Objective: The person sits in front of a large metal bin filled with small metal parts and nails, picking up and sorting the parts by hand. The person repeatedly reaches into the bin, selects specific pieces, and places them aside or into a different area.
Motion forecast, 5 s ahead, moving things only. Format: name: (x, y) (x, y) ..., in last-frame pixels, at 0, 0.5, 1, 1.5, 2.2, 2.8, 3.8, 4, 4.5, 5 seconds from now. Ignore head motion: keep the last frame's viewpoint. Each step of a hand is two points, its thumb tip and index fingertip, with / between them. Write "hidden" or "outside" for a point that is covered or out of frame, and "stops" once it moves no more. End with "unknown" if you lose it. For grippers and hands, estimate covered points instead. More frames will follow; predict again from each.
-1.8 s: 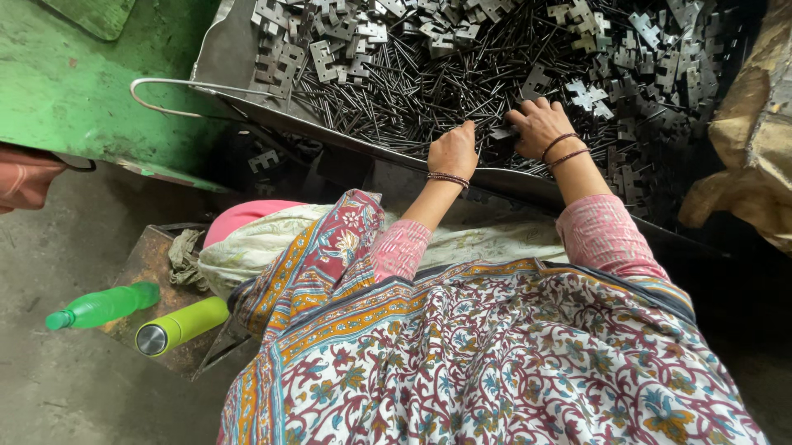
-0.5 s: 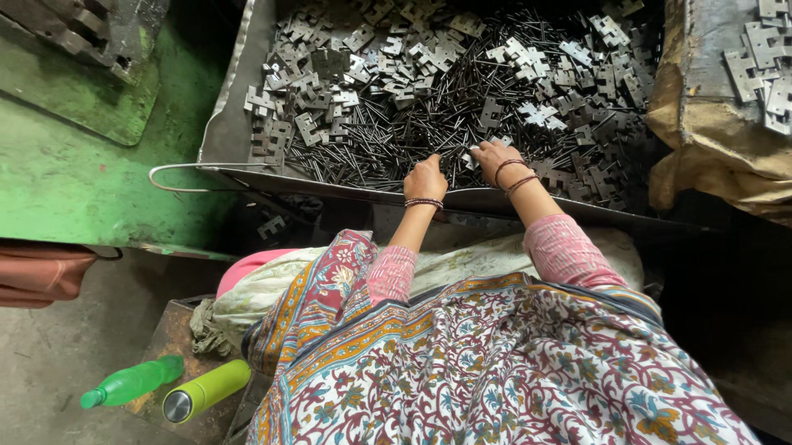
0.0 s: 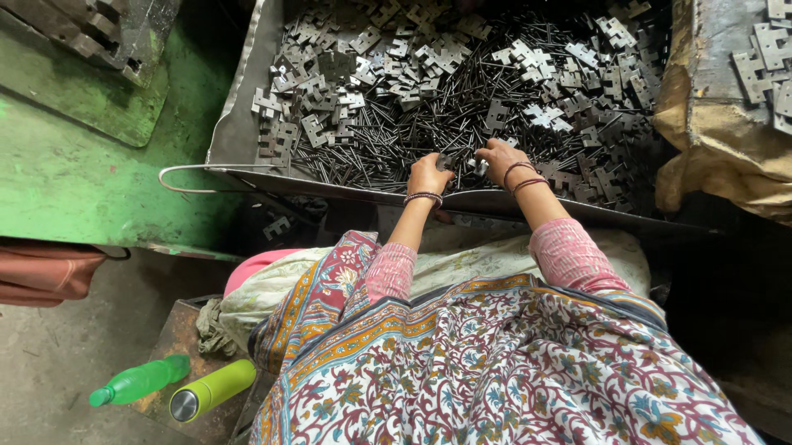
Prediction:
notched steel hinge leaf: (444, 162) (436, 159) (441, 167) (439, 168) (442, 167) (438, 160) (589, 84) (619, 48) (762, 3) hidden
notched steel hinge leaf: (480, 166) (486, 148) (456, 156) (449, 168) (451, 175) (444, 168) (596, 92) (630, 58) (765, 9) hidden
left hand: (451, 173)/(443, 162) (448, 165)/(445, 157) (434, 143)/(438, 157) (443, 160)/(443, 157) (445, 164)/(447, 158) (441, 161)/(444, 160) (465, 160)/(457, 150) (469, 160)/(461, 155) (470, 163)/(463, 164) (472, 164)/(466, 168)
right hand: (488, 170)/(477, 160) (482, 158)/(495, 153) (450, 161)/(466, 168) (455, 173)/(455, 169) (468, 181)/(458, 166) (444, 184)/(452, 164) (590, 102)/(595, 85) (630, 70)/(640, 51) (753, 20)/(765, 21) (577, 120)/(576, 111)

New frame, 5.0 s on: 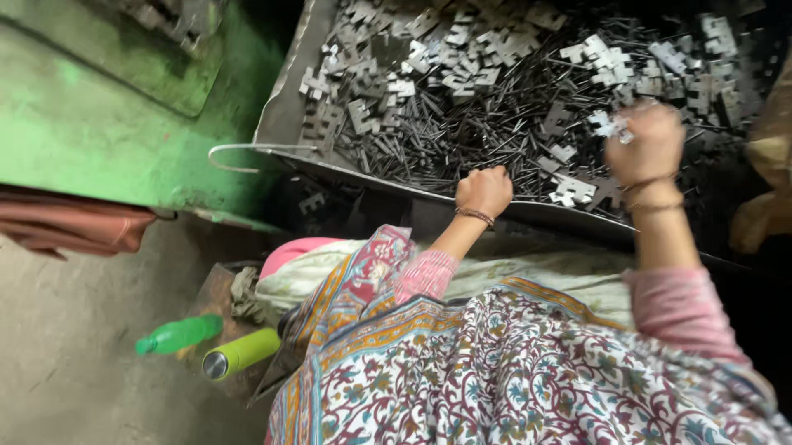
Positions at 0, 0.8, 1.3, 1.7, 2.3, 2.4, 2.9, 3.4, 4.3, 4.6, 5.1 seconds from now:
notched steel hinge leaf: (361, 117) (354, 116) (411, 106) hidden hidden hidden (484, 147) (473, 172) stops
left hand: (506, 176)/(500, 180) (364, 128)/(343, 117) (410, 118)/(409, 104) (485, 154)/(495, 145) (497, 159)/(498, 158) (496, 158)/(497, 160) (496, 147)/(491, 144) (484, 165)/(482, 162) (479, 168)/(477, 153) (477, 161)/(475, 149) (478, 169)/(472, 149)
right hand: (627, 135)/(627, 125) (552, 186)/(552, 193) (548, 186)/(551, 196) (550, 187)/(555, 198) (551, 189)/(555, 200) (551, 189)/(555, 200) (582, 186)/(587, 182) (596, 193)/(605, 184) (599, 190)/(608, 168) (585, 194)/(595, 179) (582, 196)/(590, 182)

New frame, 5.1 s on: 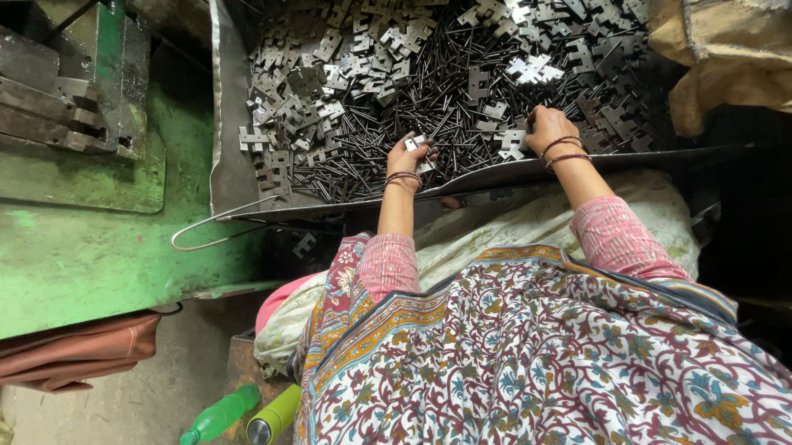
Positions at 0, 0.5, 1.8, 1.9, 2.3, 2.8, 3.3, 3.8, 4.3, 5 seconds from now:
notched steel hinge leaf: (418, 151) (415, 149) (415, 137) (414, 137) (413, 137) (474, 91) outside hidden hidden hidden
notched steel hinge leaf: (530, 122) (536, 115) (421, 138) (420, 137) (421, 138) (482, 97) outside hidden hidden hidden
left hand: (425, 149)/(414, 132) (425, 148)/(418, 133) (410, 134)/(418, 131) (410, 136)/(418, 130) (412, 135)/(412, 121) (403, 126)/(420, 122) (411, 132)/(425, 130) (397, 135)/(398, 128) (339, 144)/(336, 128) (409, 141)/(387, 136)
right hand: (529, 138)/(531, 122) (525, 124)/(533, 115) (419, 157)/(417, 146) (418, 158)/(416, 148) (422, 157)/(416, 144) (487, 99)/(483, 88) outside unknown

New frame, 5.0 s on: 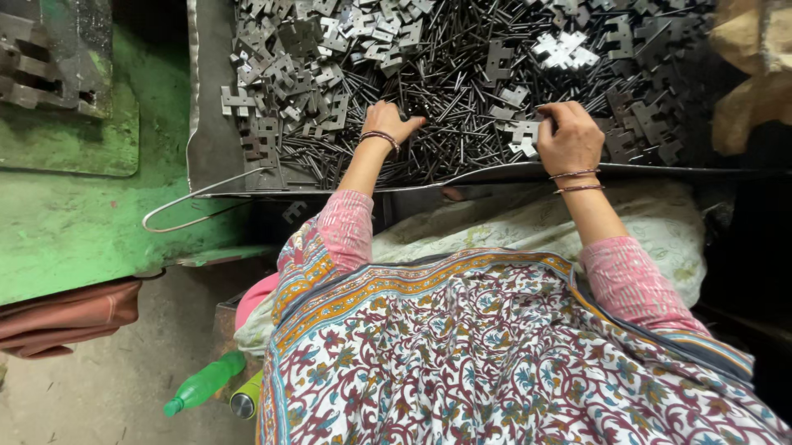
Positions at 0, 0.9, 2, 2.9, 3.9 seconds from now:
notched steel hinge leaf: hidden (462, 136) hidden (434, 140) (439, 138)
left hand: (420, 129)/(396, 120) (463, 152)/(449, 120) (467, 131)/(467, 130) (443, 133)/(445, 130) (447, 131)/(449, 130)
right hand: (548, 117)/(541, 109) (547, 117)/(543, 111) (561, 113)/(556, 104) (511, 138)/(539, 113) (538, 142)/(561, 120)

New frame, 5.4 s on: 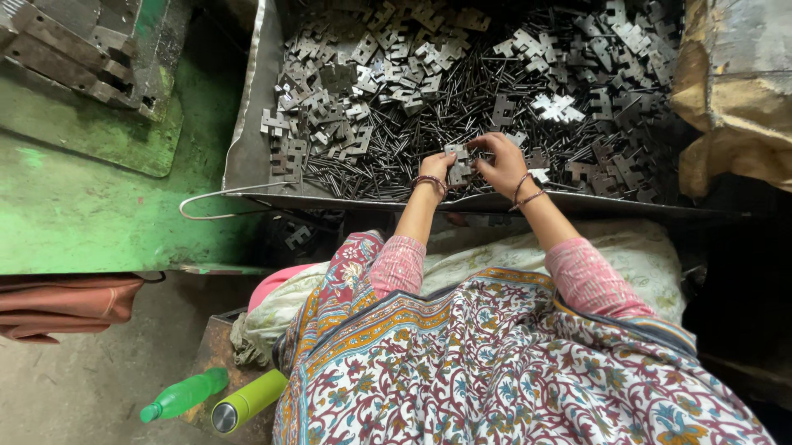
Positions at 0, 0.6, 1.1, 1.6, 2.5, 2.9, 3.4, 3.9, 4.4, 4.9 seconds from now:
notched steel hinge leaf: (455, 162) (449, 150) (454, 157) (540, 98) hidden hidden hidden hidden hidden hidden
notched steel hinge leaf: (468, 159) (458, 159) (461, 164) (549, 105) hidden hidden hidden hidden hidden hidden
notched steel hinge leaf: (359, 141) (359, 141) (359, 141) (359, 141) (359, 141) (369, 137) (381, 132) (425, 141) (430, 136) (436, 131)
left hand: (455, 151)/(461, 152) (450, 142)/(458, 146) (454, 145)/(459, 152) (449, 142)/(465, 152) (464, 149)/(467, 148) (379, 138)/(376, 131) (374, 135)/(373, 130) (414, 146)/(419, 139) (421, 165)/(424, 156) (440, 140)/(436, 134)
right hand: (477, 162)/(472, 145) (452, 166)/(460, 147) (457, 171)/(461, 157) (542, 116)/(542, 106) unknown

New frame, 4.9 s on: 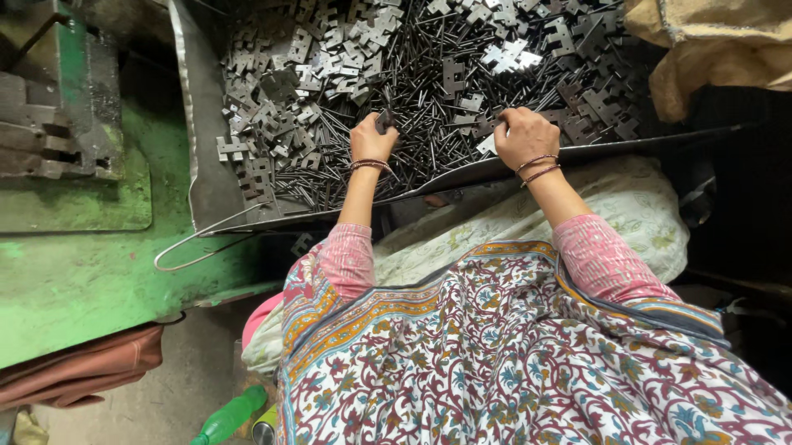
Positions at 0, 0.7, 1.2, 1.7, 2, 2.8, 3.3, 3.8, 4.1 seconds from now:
notched steel hinge leaf: (384, 122) (427, 142) (421, 141) (415, 142) stops
left hand: (391, 130)/(385, 125) (442, 146)/(437, 134) (432, 144)/(429, 135) (424, 143)/(425, 137) (424, 140)/(424, 135) (419, 137)/(422, 132) stops
right hand: (501, 121)/(501, 118) (442, 143)/(438, 129) (442, 147)/(438, 136) (486, 128)/(486, 119) (486, 143)/(488, 129) (495, 133)/(496, 121) (480, 131)/(495, 114) (485, 134)/(491, 126) (485, 134)/(487, 128)

